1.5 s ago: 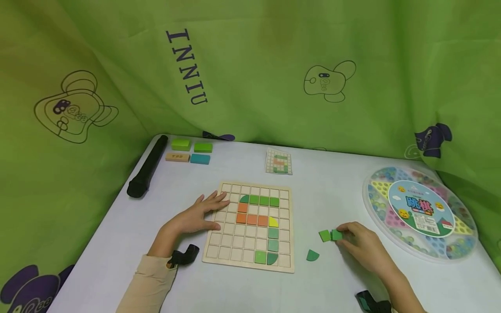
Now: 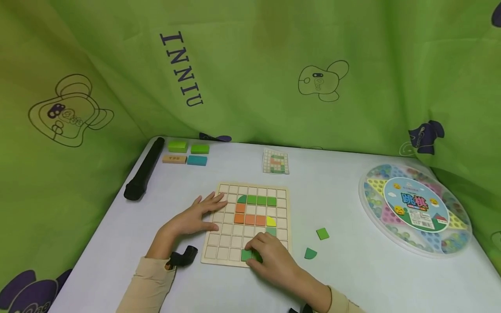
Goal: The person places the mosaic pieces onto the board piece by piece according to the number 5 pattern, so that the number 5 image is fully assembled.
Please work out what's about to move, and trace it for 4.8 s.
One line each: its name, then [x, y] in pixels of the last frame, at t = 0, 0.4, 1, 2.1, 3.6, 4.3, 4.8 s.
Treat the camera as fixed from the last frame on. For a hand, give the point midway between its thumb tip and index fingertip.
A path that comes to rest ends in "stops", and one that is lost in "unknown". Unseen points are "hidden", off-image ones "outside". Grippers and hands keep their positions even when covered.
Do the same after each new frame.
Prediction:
dark green quarter-circle tile: [310, 254] [310, 254] [310, 253] [309, 250] [252, 253] [235, 253] [235, 254]
right hand: [246, 258] [252, 254] [305, 254] [308, 253] [250, 257] [231, 257] [237, 253]

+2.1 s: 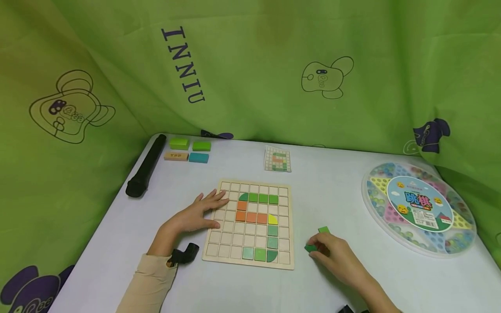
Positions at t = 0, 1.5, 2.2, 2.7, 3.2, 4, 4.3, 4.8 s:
dark green quarter-circle tile: [311, 249] [253, 251] [236, 251] stops
bright green square tile: [323, 230] [323, 230] [323, 230] [323, 230] [323, 230] [288, 232] [263, 238] [239, 239]
right hand: [310, 252] [251, 255] [232, 255] [239, 251] [308, 231] [291, 234] [263, 240] [239, 241]

